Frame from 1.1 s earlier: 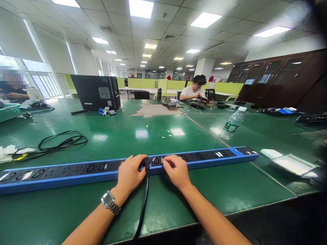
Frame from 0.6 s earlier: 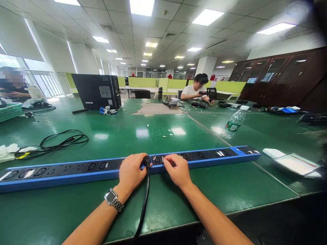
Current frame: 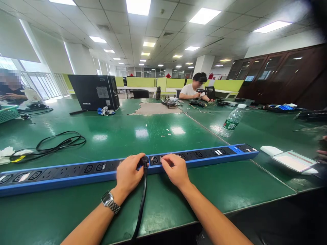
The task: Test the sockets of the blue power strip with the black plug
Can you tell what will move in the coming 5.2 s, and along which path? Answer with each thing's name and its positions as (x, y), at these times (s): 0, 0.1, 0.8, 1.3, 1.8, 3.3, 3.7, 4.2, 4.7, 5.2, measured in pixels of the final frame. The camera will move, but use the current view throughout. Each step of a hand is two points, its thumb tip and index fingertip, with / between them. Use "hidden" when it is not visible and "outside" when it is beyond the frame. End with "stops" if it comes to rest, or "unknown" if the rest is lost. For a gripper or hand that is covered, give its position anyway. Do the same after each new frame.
black plug with thick cable: (145, 161) (145, 161) (137, 156) (153, 167) (154, 167) (176, 155) (175, 158) stops
left hand: (141, 163)/(145, 155) (141, 163)/(144, 155) (141, 159)/(138, 152) (149, 169)/(154, 159) (151, 169)/(153, 165) (144, 165)/(147, 165) (145, 163)/(143, 160) (145, 163)/(144, 158) (148, 166)/(145, 156) (148, 165)/(145, 156)
right hand: (163, 160)/(162, 163) (163, 160)/(162, 163) (163, 159)/(162, 164) (156, 169)/(154, 161) (151, 171)/(147, 162) (170, 155)/(173, 156) (162, 151)/(167, 158) (164, 151)/(167, 157) (167, 143)/(166, 152) (173, 164)/(173, 151)

